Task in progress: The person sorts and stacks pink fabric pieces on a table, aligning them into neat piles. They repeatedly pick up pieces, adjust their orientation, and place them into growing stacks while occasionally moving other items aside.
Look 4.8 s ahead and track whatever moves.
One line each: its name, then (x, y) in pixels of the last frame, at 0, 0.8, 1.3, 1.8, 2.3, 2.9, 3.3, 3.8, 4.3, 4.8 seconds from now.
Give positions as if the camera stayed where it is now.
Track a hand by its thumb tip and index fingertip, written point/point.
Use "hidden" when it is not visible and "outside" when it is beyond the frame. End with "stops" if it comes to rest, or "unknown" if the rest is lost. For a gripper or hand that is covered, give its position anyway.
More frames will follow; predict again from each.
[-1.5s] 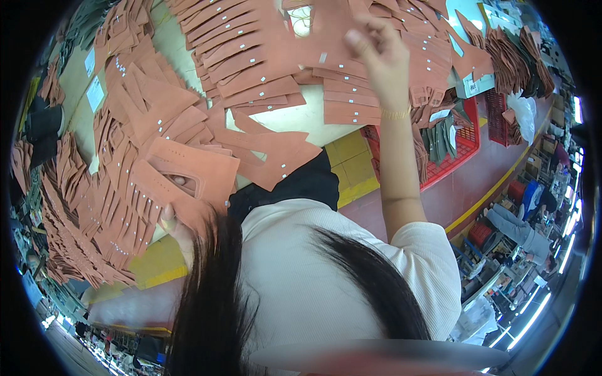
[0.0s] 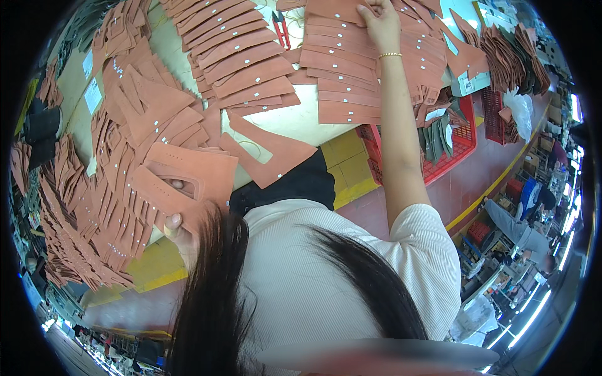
stack of pink slotted fabric pieces: (190, 183) (196, 184) (195, 181) (198, 167) (177, 169) (183, 190) (172, 216) (173, 209) (168, 213) (167, 224)
pink U-shaped fabric piece: (277, 157) (272, 155) (304, 23) outside outside stops
left hand: (168, 218)/(179, 178) (184, 214)/(199, 174) (180, 212)/(188, 171) (174, 197)/(187, 155) (166, 191)/(172, 156) (152, 198)/(165, 166) (157, 235)/(179, 204) (156, 231)/(174, 201) (158, 238)/(185, 206) (162, 247)/(173, 217)
right hand: (358, 6)/(365, 1) (289, 155)/(292, 134) (351, 21)/(346, 8) (340, 2)/outside (202, 142)/(189, 116) (158, 138)/(159, 121) (179, 191)/(178, 175) (187, 193)/(186, 175) (179, 197)/(176, 177) (184, 211)/(186, 192)

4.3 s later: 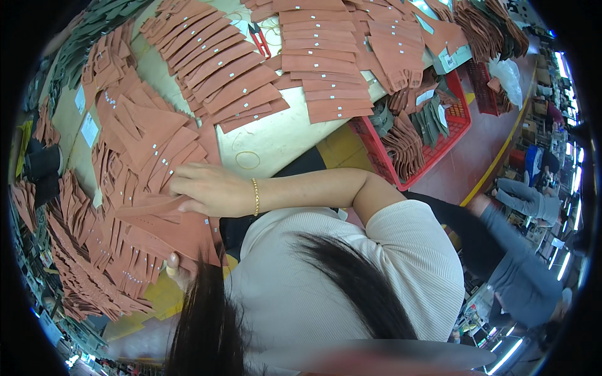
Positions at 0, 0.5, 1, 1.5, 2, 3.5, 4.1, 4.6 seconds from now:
stack of pink slotted fabric pieces: (177, 231) (177, 242) (178, 246) (194, 198) (198, 198) (228, 190) (228, 204) (235, 210)
pink U-shaped fabric piece: hidden hidden hidden hidden hidden (290, 64) (223, 198) (227, 195)
left hand: (170, 257)/(194, 223) (175, 266)/(183, 237) (175, 266)/(181, 245) (187, 223)/(190, 214) (189, 217)/(194, 190) (211, 210)/(215, 184) (206, 212)/(215, 175) (208, 210)/(218, 175)
right hand: (186, 214)/(180, 194) (192, 227)/(192, 208) (188, 238)/(189, 217) (193, 166)/(198, 153) (206, 161)/(213, 147) (334, 90)/(334, 77) (258, 208)/(245, 207) (270, 207)/(258, 202)

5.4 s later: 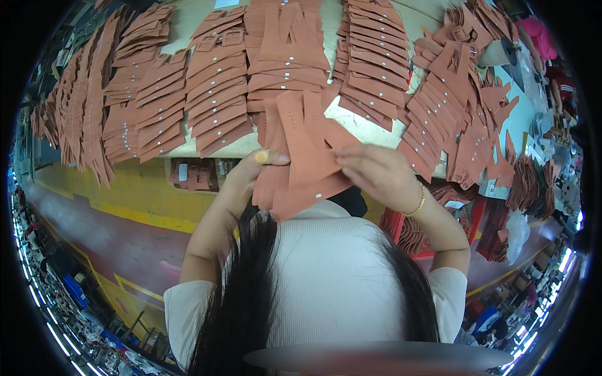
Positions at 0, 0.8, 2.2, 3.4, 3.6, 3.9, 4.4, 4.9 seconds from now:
stack of pink slotted fabric pieces: (296, 174) (237, 155) (221, 135) (243, 121) (245, 121) (248, 124) (246, 122) (249, 132)
pink U-shaped fabric piece: (312, 150) (287, 38) (288, 31) stops
left hand: (284, 158)/(298, 141) (212, 164)/(230, 140) (215, 157)/(229, 145) (238, 136)/(249, 133) (238, 138)/(250, 135) (235, 140)/(246, 137) (240, 138)/(252, 136) (237, 142)/(248, 141)
right hand: (348, 168)/(344, 158) (300, 57)/(298, 53) (288, 71)/(286, 61) (280, 68)/(281, 61) stops

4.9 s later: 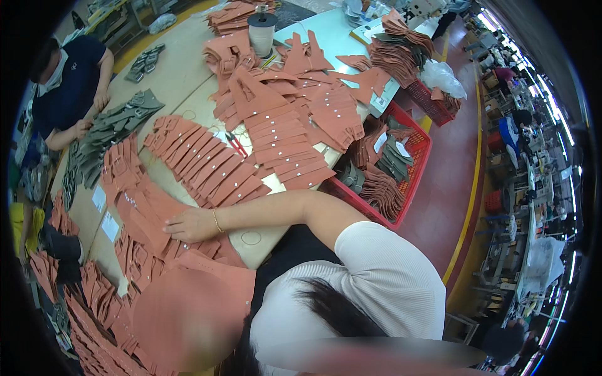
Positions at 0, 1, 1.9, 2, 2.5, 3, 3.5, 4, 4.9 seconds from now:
stack of pink slotted fabric pieces: (212, 291) (220, 291) (216, 318) (217, 318) (215, 316) (204, 319) (195, 319) (188, 303) (191, 292)
left hand: (212, 306)/(220, 294) (211, 306)/(221, 295) (208, 342)/(203, 317) (208, 341)/(202, 317) (208, 340)/(199, 314) (204, 343)/(193, 320) (191, 344)/(178, 320) (187, 329)/(173, 297) (187, 310)/(182, 281)
right hand: (182, 238)/(175, 233) (184, 238)/(177, 233) (187, 232)/(176, 229) (187, 231)/(178, 229) (190, 211)/(171, 209) (217, 236)/(204, 238) (239, 258)/(220, 257) (236, 268)/(218, 261) (232, 269)/(218, 264)

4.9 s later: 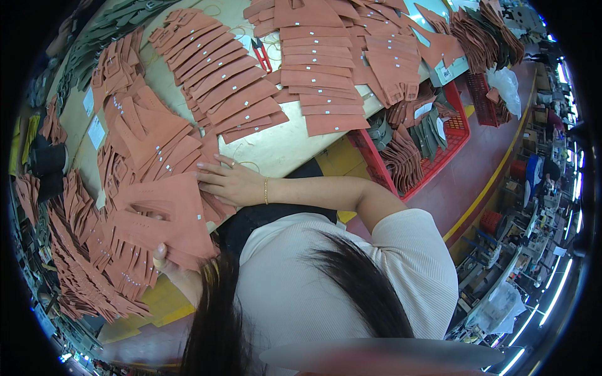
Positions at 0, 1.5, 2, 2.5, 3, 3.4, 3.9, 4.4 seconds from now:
stack of pink slotted fabric pieces: (167, 219) (251, 182) (281, 167) (263, 182) stops
pink U-shaped fabric piece: (149, 130) (149, 130) (149, 130) (149, 138) (153, 141) (151, 142) (150, 148) (155, 152)
bunch of pink fabric pieces: (155, 139) (155, 139) (155, 139) (155, 139) (155, 139) (157, 152) (156, 154) (162, 157)
left hand: (158, 246)/(158, 207) (255, 219)/(253, 186) (175, 187)/(180, 183) (172, 184)/(177, 168) (167, 179)/(171, 161) (161, 170)/(167, 162) (154, 171)/(164, 171) (160, 192)/(165, 181)
right hand: (218, 196)/(204, 188) (273, 184)/(254, 157) (298, 143)/(305, 107) (167, 144)/(155, 134) (172, 139)/(162, 134) (174, 144)/(165, 137) (173, 150)/(164, 147) (179, 154)/(168, 149)

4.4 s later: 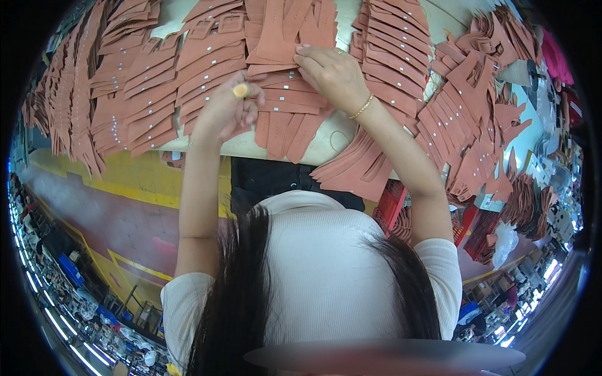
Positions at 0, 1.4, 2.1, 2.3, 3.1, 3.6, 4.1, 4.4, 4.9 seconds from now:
bunch of pink fabric pieces: (288, 58) (308, 49) (306, 66) (302, 68) (292, 13) (292, 15) (296, 12) stops
small bunch of pink fabric pieces: (288, 101) (288, 101) (288, 101) (288, 101) (288, 101) (294, 89) (298, 89) (332, 104) (368, 138)
left hand: (255, 82)/(263, 78) (300, 47)/(298, 33) (281, 63)/(287, 33) (279, 61)/(282, 31) (266, 21)/(246, 3) (276, 78)/(252, 64) (274, 68)/(265, 62) (254, 76)/(252, 74) (223, 95)/(227, 103)
right hand: (301, 71)/(299, 58) (322, 61)/(342, 29) (315, 60)/(319, 31) (316, 60)/(311, 36) (315, 21)/(315, 19) (321, 27)/(327, 22) (299, 103)/(304, 87) (297, 113)/(299, 108) (324, 133)/(338, 129)

